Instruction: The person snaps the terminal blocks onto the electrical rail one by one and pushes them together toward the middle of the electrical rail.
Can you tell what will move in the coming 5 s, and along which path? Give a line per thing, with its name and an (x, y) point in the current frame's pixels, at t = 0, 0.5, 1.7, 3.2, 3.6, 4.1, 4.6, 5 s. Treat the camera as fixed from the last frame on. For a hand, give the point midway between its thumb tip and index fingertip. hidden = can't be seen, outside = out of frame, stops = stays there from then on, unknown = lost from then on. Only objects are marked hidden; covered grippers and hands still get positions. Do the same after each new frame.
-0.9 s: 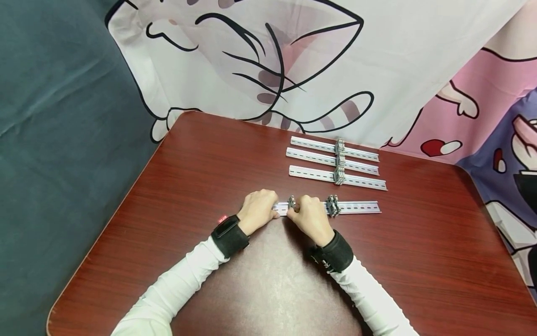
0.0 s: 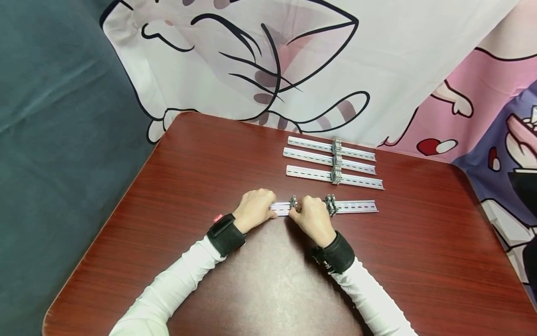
grey terminal block: (294, 203) (295, 203) (304, 203) (312, 203) (315, 202) (317, 202) stops
right hand: (292, 213) (292, 213) (302, 212) (311, 212) (313, 212) (315, 212) stops

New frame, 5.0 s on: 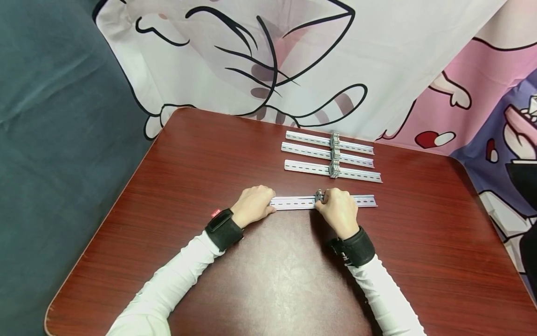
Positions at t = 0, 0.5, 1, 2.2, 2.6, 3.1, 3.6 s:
grey terminal block: (319, 196) (320, 195) (323, 196) (327, 197) (328, 197) (334, 190) (334, 184)
silver slotted electrical rail with terminal blocks: (323, 202) (323, 202) (323, 201) (326, 203) (327, 203) (333, 196) (333, 190)
left hand: (266, 207) (266, 207) (266, 207) (243, 196) (224, 206) (210, 220) (204, 223)
right hand: (317, 206) (318, 206) (321, 205) (328, 205) (329, 205) (334, 197) (332, 190)

